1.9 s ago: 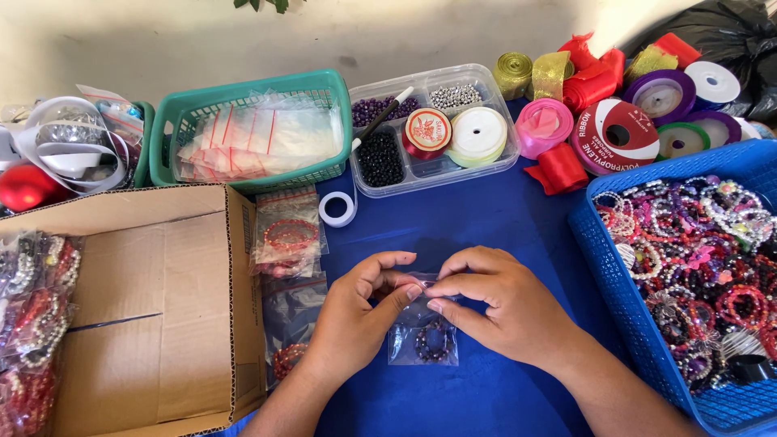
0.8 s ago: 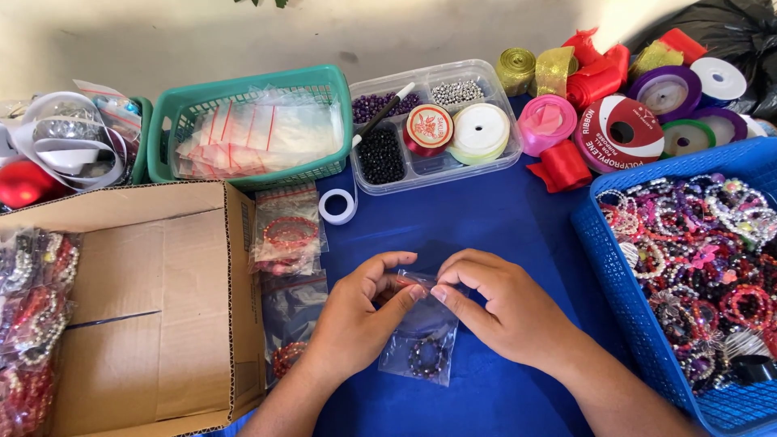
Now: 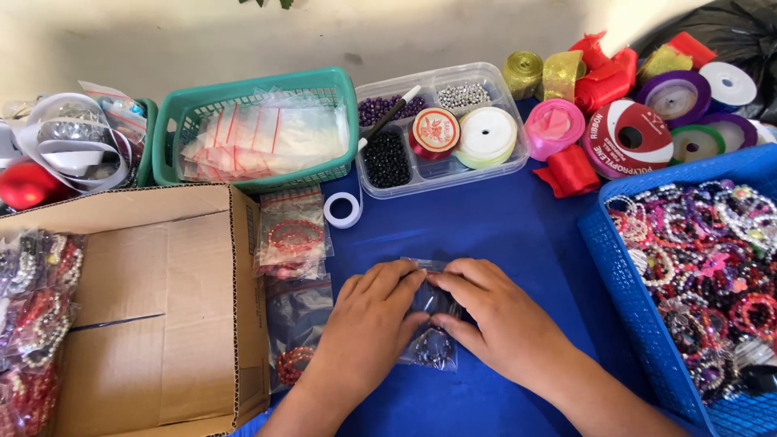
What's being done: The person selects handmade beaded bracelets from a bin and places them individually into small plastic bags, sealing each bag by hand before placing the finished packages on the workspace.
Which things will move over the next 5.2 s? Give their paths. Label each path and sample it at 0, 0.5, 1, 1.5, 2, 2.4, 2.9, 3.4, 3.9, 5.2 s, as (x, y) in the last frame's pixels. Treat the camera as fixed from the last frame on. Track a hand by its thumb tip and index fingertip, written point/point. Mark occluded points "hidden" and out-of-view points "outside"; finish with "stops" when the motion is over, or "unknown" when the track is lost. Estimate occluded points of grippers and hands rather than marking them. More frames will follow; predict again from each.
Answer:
clear zip bag with dark beaded bracelet: (429, 318) (427, 318) (431, 315) (431, 314) (433, 311) (431, 312) (434, 313) (433, 313) (429, 313) (306, 328)
left hand: (421, 320)/(420, 273) (418, 334)/(417, 276) (418, 329)/(410, 263) (419, 327)/(410, 261) (419, 327)/(410, 262) (419, 327)/(412, 261) (411, 308)/(410, 264) (409, 310)/(411, 260) (414, 303)/(394, 259) (377, 362)/(319, 304)
right hand: (439, 323)/(434, 278) (438, 330)/(433, 274) (441, 328)/(435, 270) (440, 312)/(427, 269) (435, 311)/(429, 271) (433, 312)/(425, 271) (441, 313)/(430, 271) (463, 310)/(455, 270) (459, 320)/(460, 275) (425, 343)/(430, 270)

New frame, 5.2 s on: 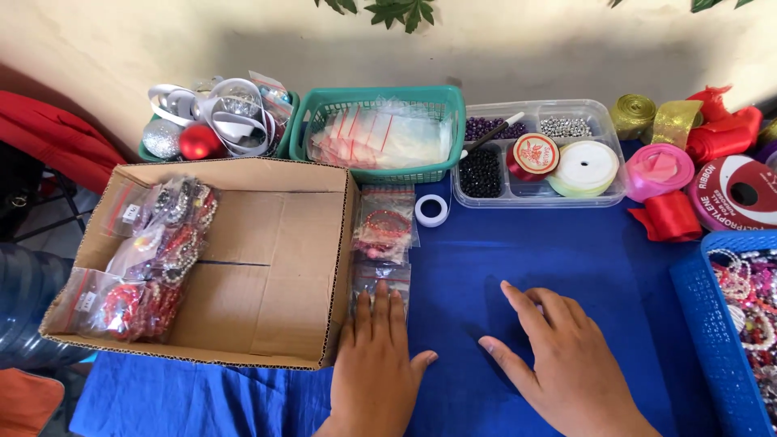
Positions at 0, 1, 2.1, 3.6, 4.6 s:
left hand: (436, 353)/(394, 287) (451, 367)/(394, 278) (567, 368)/(587, 321) outside outside
right hand: (488, 343)/(506, 278) (490, 344)/(510, 284) (591, 364)/(598, 336) outside outside

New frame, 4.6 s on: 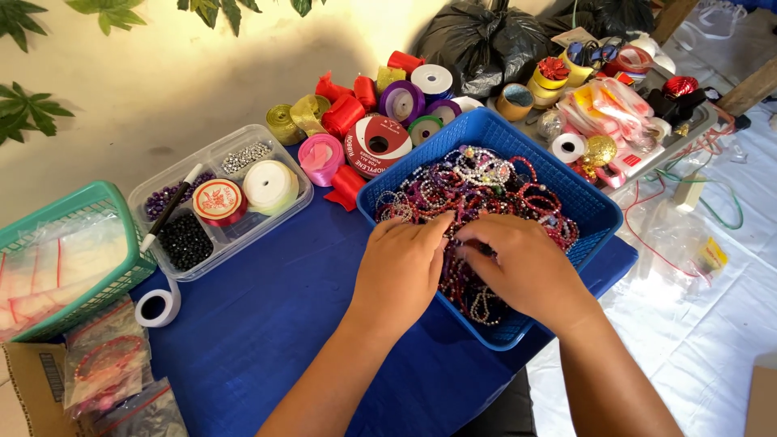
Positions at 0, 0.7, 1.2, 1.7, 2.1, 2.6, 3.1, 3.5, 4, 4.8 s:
white pearl bracelet: hidden hidden (442, 229) (412, 220) (266, 361) (250, 365) (239, 345) (244, 343) (244, 342) (248, 356)
left hand: (444, 242)/(449, 215) (420, 235)/(411, 205) (380, 284)/(368, 251) (279, 377)/(268, 350) (253, 366)/(259, 348) (219, 366)/(229, 354) (213, 374)/(200, 348) (234, 375)/(221, 346) (224, 380)/(215, 364) (231, 382)/(229, 355)
right hand: (462, 255)/(463, 239) (463, 252)/(443, 232) (443, 231)/(446, 219) (426, 193)/(432, 181) (268, 339)/(270, 325) (273, 342)/(268, 311) (266, 327)/(260, 313) (272, 339)/(267, 318) (274, 358)/(271, 329) (273, 361)/(263, 336)

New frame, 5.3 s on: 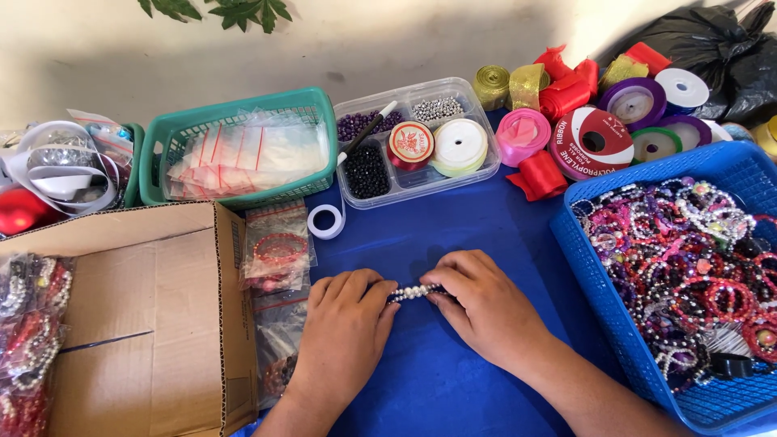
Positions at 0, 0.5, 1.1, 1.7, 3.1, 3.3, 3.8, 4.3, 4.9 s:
white pearl bracelet: (413, 293) (407, 287) (406, 284) (412, 289) (394, 293) stops
small clear zip bag: hidden hidden hidden hidden hidden hidden hidden (249, 139) (257, 109)
left hand: (396, 308)/(393, 287) (387, 289)/(378, 287) (383, 284)/(380, 261) (399, 293)/(400, 276) (352, 274)/(334, 256) (357, 273)/(341, 254) (355, 274)/(340, 251) (358, 276)/(342, 253) (362, 277)/(346, 257)
right hand: (430, 301)/(428, 281) (436, 284)/(429, 265) (437, 282)/(428, 278) (435, 286)/(429, 275) (312, 212)/(311, 192) (261, 160)/(262, 143) (258, 170)/(259, 151) (269, 155)/(241, 138) (254, 136)/(269, 134)

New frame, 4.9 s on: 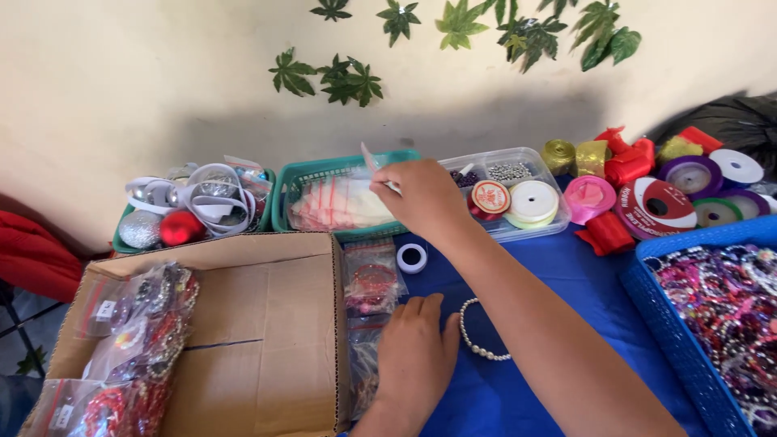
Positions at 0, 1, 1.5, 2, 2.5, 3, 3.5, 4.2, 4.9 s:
small clear zip bag: (376, 170) (473, 299) (489, 299) (497, 296) (490, 299) (491, 305) (496, 341) (495, 361) (484, 362)
left hand: (454, 317)/(437, 298) (496, 345)/(481, 332) (493, 342)/(483, 330) (497, 349)/(489, 329) (489, 345)/(492, 327) (494, 357)/(490, 346) (525, 384)/(505, 327) (499, 394)/(492, 310) (516, 414)/(489, 312)
right hand: (372, 191)/(381, 190) (506, 340)/(507, 326) (496, 351)/(497, 336) (499, 351)/(508, 341) (502, 355)/(512, 348) (512, 334)/(518, 319) (530, 333)/(520, 318) (513, 346)/(531, 345) (500, 381)/(491, 342)

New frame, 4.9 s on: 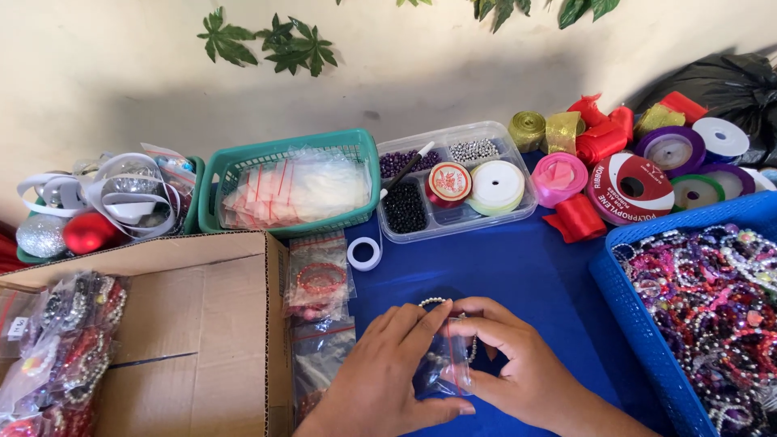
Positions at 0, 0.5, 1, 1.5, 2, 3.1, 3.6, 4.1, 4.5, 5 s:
white pearl bracelet: (446, 331) (446, 331) (462, 316) (443, 329) (453, 334) (436, 346) (437, 350) (430, 350) (437, 353) (468, 365)
small clear zip bag: (437, 356) (412, 345) (406, 344) (415, 345) (420, 344) (431, 346) (433, 348) (433, 341) (442, 346) (466, 353)
left hand: (466, 413)/(441, 303) (444, 389)/(413, 300) (437, 385)/(401, 296) (446, 389)/(413, 297) (453, 384)/(416, 300) (465, 385)/(428, 300) (466, 378)/(428, 300) (462, 372)/(425, 292) (431, 321)/(441, 316) (435, 335)/(424, 305)
right hand: (455, 375)/(448, 333) (468, 337)/(468, 316) (468, 339)/(465, 305) (460, 358)/(443, 314) (465, 371)/(465, 300) (462, 336)/(455, 308) (464, 339)/(459, 311) (457, 350)/(447, 305) (464, 329)/(453, 290) (472, 320)/(465, 280)

